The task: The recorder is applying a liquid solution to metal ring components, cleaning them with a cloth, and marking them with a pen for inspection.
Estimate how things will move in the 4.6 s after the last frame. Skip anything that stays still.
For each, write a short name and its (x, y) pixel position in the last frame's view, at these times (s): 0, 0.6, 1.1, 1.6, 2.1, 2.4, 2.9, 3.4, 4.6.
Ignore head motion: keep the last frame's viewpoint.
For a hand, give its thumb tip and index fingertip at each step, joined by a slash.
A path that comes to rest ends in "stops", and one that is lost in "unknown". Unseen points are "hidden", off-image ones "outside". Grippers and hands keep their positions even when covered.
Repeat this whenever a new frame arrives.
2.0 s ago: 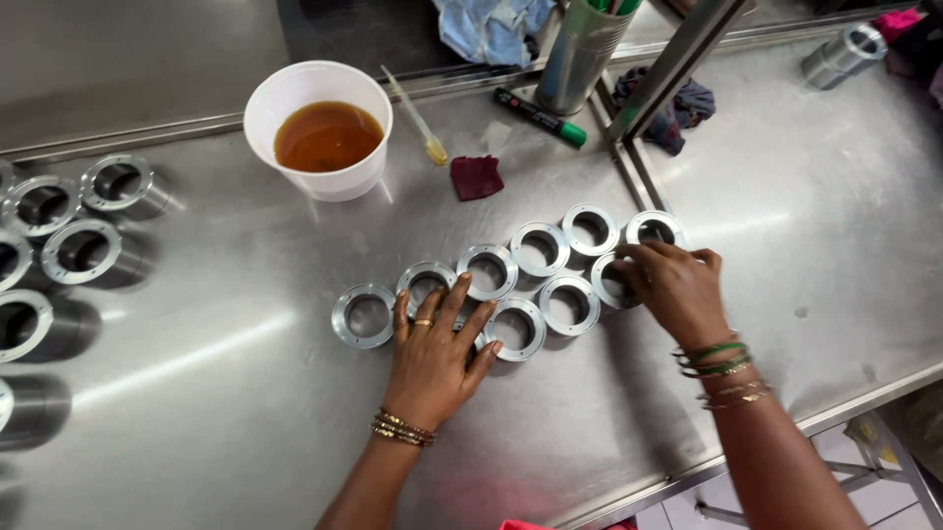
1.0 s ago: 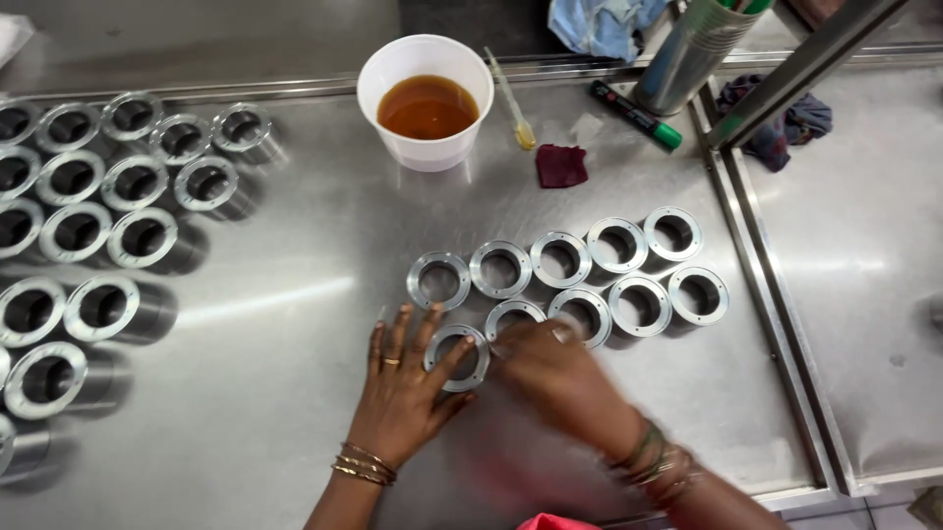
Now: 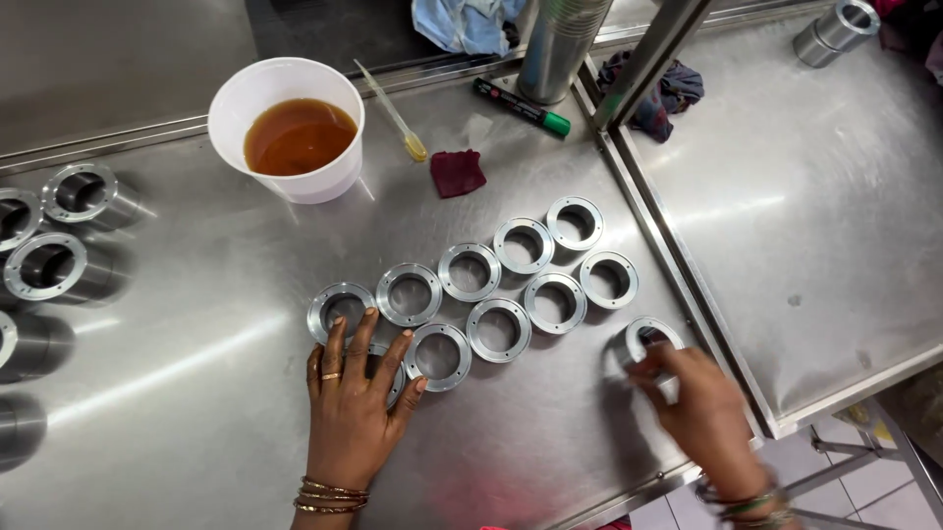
black marker with green cap: (522, 107) (522, 107) (562, 121) (558, 398) (612, 307) (485, 307) (497, 287) (484, 276) (389, 343)
steel ring with drilled rim: (650, 347) (638, 342) (628, 337) stops
left hand: (423, 379)/(407, 333) (426, 381)/(408, 336) (420, 374)/(398, 332) (536, 457)/(504, 464) (433, 412)/(445, 467) (280, 380)/(326, 424) (276, 376)/(320, 418) (284, 377)/(325, 420) (234, 383)/(285, 422)
right hand: (635, 379)/(645, 360) (401, 143)/(414, 123) (560, 132)/(571, 116) (530, 412)/(527, 413) (588, 304)/(567, 305) (445, 326)/(462, 311) (461, 301)/(470, 298) (454, 289)/(470, 277) (367, 370)/(380, 341)

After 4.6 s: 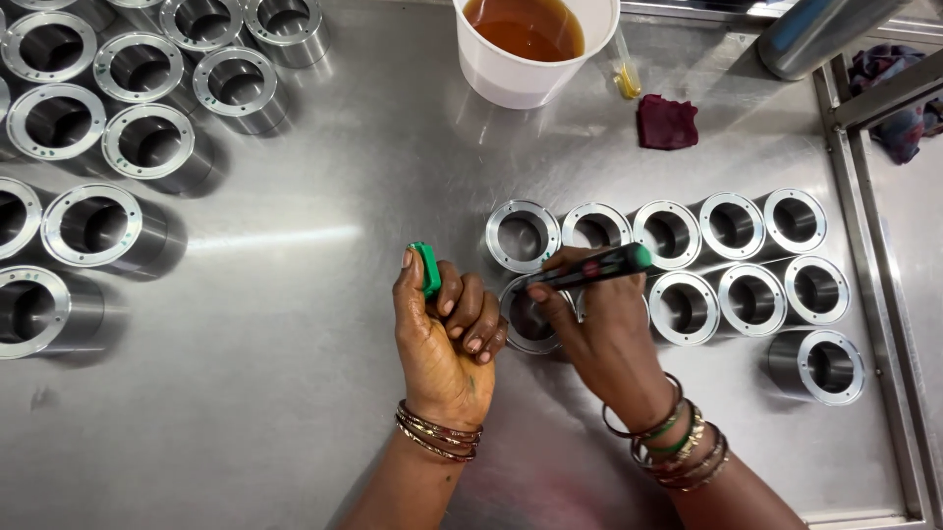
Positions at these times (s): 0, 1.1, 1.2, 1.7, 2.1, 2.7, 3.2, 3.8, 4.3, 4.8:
black marker with green cap: (586, 269) (772, 245) (818, 258) (881, 250) (825, 240) (729, 317) (811, 236) (824, 258) (929, 242) outside
right hand: (532, 291)/(551, 266) (724, 239)/(731, 245) (757, 247)/(757, 256) (814, 242)/(816, 256) (771, 229)/(784, 238) (737, 297)/(717, 273) (758, 231)/(764, 242) (767, 253)/(774, 270) (870, 225)/(863, 243) (908, 235)/(897, 259)

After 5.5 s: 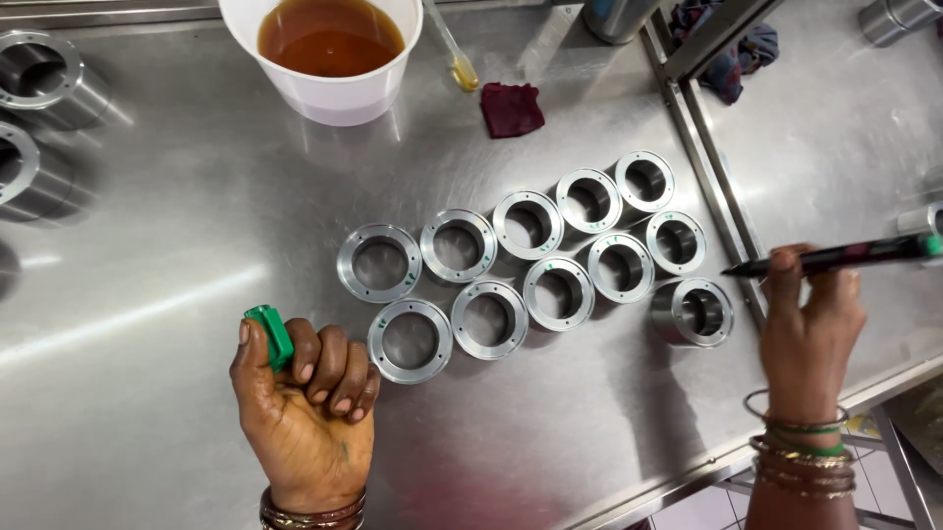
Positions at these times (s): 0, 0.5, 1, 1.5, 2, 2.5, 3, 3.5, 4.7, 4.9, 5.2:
black marker with green cap: (837, 258) (796, 272) (678, 336) (811, 408) (621, 121) (512, 110) (545, 117) (574, 166) stops
maroon cloth: (511, 109) (511, 109) (511, 109) (511, 109) (511, 109) (511, 109) (511, 109) (487, 106) (384, 39) (501, 237) (464, 369)
steel ring with drilled rim: (410, 340) (410, 340) (410, 340) (410, 340) (410, 340) (410, 340) (410, 340) (410, 340) (403, 362) (385, 382) (381, 395)
left hand: (235, 321)/(296, 379) (303, 324)/(363, 360) (540, 399)/(514, 368) (537, 418)/(502, 334) (462, 380)/(442, 345) (448, 371)/(426, 349) (446, 375)/(432, 355) (439, 381)/(425, 354) (434, 392)/(414, 358) (429, 404)/(385, 363) (427, 420)/(339, 348)
right hand: (781, 249)/(781, 260) (751, 272)/(763, 279) (670, 357)/(634, 330) (724, 409)/(741, 389) (656, 121)/(655, 77) (483, 44)/(496, 28) (522, 103)/(530, 74) (508, 122)/(514, 100) (428, 46)/(406, 17) (513, 213)/(493, 175) (470, 340)/(459, 287)

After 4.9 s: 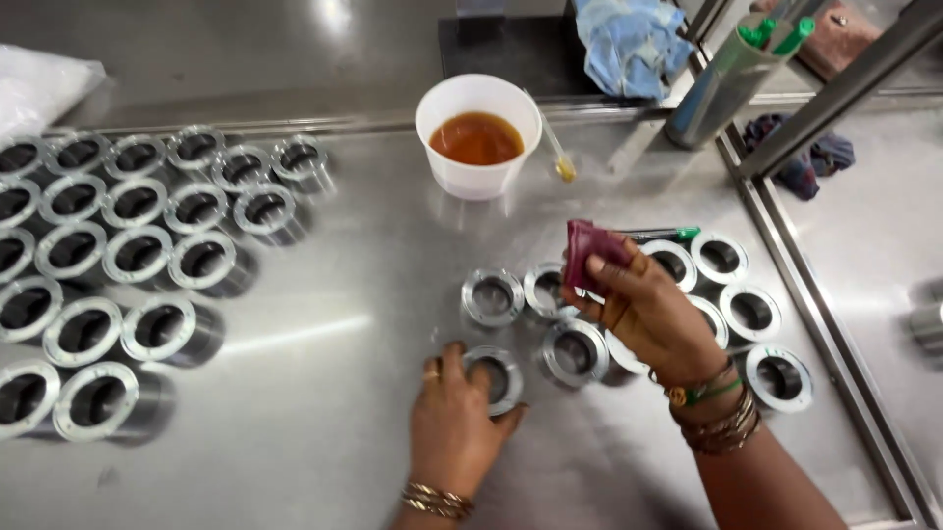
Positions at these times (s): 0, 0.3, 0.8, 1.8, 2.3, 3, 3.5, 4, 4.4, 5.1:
maroon cloth: (594, 258) (560, 352) (561, 392) (588, 364) (653, 315) (655, 332) (692, 305) (721, 301) (656, 348) (724, 321)
steel ring with drilled rim: (488, 381) (491, 378) (524, 414) (534, 421) stops
steel ring with drilled rim: (492, 296) (492, 296) (492, 296) (535, 360) (485, 315) (481, 334) (481, 334) (481, 334) (481, 334) (469, 343)
steel ring with drilled rim: (551, 290) (551, 290) (551, 290) (551, 290) (551, 290) (611, 327) (543, 287) (528, 291) (528, 291) (528, 300)
steel ring with drilled rim: (573, 353) (573, 353) (573, 353) (573, 353) (573, 353) (573, 353) (573, 353) (581, 366) (606, 349) (559, 397)
left hand: (518, 410)/(486, 371) (522, 410)/(460, 345) (560, 444)/(502, 369) (538, 385)/(556, 356) (522, 328)/(486, 279) (608, 360)/(611, 308) (565, 316)/(545, 249) (596, 413)/(594, 333) (626, 365)/(581, 319) (596, 353)/(558, 279)
right hand: (599, 256)/(584, 231) (559, 351)/(551, 313) (549, 379)/(517, 350) (592, 336)/(553, 303) (655, 302)/(637, 264) (659, 300)/(631, 269) (683, 291)/(668, 257) (716, 295)/(719, 249) (648, 320)/(606, 301) (710, 305)/(693, 281)

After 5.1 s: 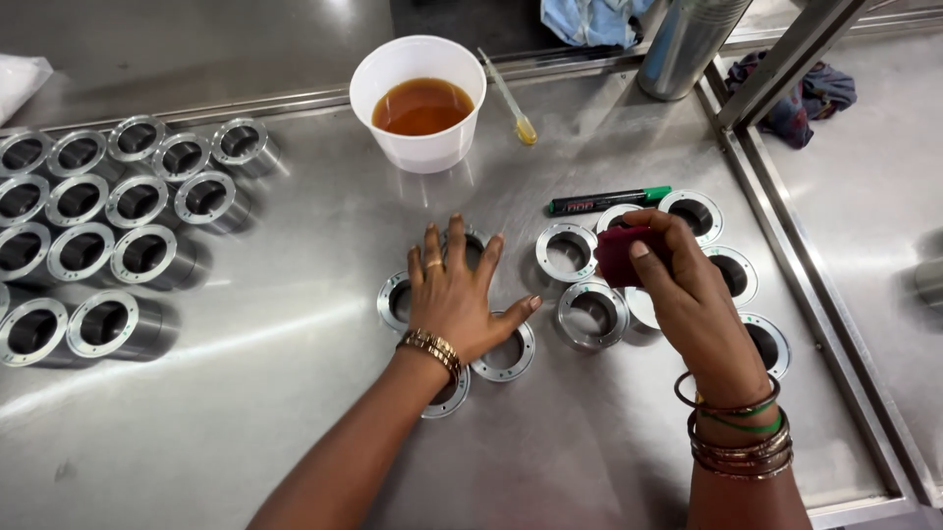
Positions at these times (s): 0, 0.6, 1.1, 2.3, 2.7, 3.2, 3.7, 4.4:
maroon cloth: (629, 255) (689, 243) (665, 313) (623, 304) (613, 301) (696, 273) (628, 292) (743, 276)
steel ring with drilled rim: (439, 386) (377, 388) (357, 388) stops
steel ring with drilled rim: (408, 302) (359, 313) (345, 317) stops
steel ring with drilled rim: (464, 253) (427, 292) (411, 297) stops
steel ring with drilled rim: (502, 349) (444, 354) (423, 359) stops
steel ring with drilled rim: (591, 315) (591, 315) (551, 332) (494, 356) stops
steel ring with drilled rim: (567, 250) (567, 250) (567, 250) (562, 289) (568, 295) (472, 290) stops
steel ring with drilled rim: (623, 227) (623, 227) (623, 227) (623, 227) (623, 227) (617, 233) (603, 291) (529, 254)
steel ring with drilled rim: (650, 297) (650, 297) (650, 297) (650, 297) (650, 297) (650, 297) (640, 296) (631, 295)
left hand: (539, 303)/(500, 230) (495, 343)/(467, 268) (577, 369)/(541, 329) (574, 328)/(552, 267) (595, 330)/(568, 256) (604, 291)/(606, 251) (629, 331)/(577, 271) (619, 350)/(632, 302)
right hand: (635, 241)/(622, 219) (695, 242)/(701, 196) (676, 322)/(675, 277) (660, 298)/(651, 256) (614, 289)/(593, 256) (720, 266)/(716, 227) (660, 265)/(622, 242) (775, 270)/(770, 231)

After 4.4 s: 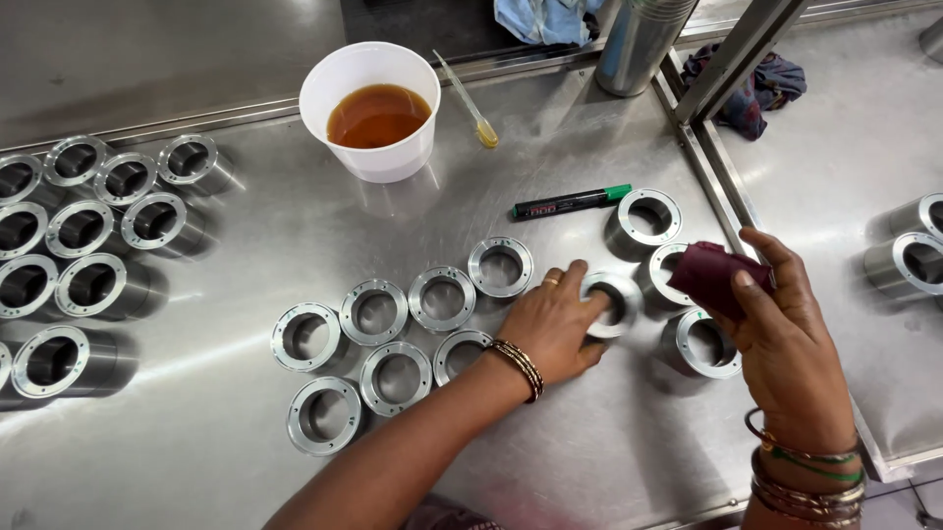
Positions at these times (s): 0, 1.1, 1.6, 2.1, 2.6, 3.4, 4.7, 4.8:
maroon cloth: (718, 280) (788, 303) (703, 336) (764, 314) (760, 314) (789, 316) (766, 276) (750, 264)
steel ring with drilled rim: (706, 343) (712, 348) (670, 333) (570, 253) (531, 258) stops
steel ring with drilled rim: (606, 305) (533, 342) stops
left hand: (599, 357)/(609, 307) (678, 400)/(697, 347) (651, 370)/(686, 326) (598, 288)/(602, 232) (645, 270)/(624, 219) (625, 347)/(639, 297) unknown
right hand: (750, 274)/(743, 232) (824, 300)/(821, 257) (732, 315)/(694, 281) (797, 303)/(772, 273) (795, 307)/(795, 271) (824, 308)/(810, 272) (783, 272)/(783, 233) (766, 264)/(768, 225)

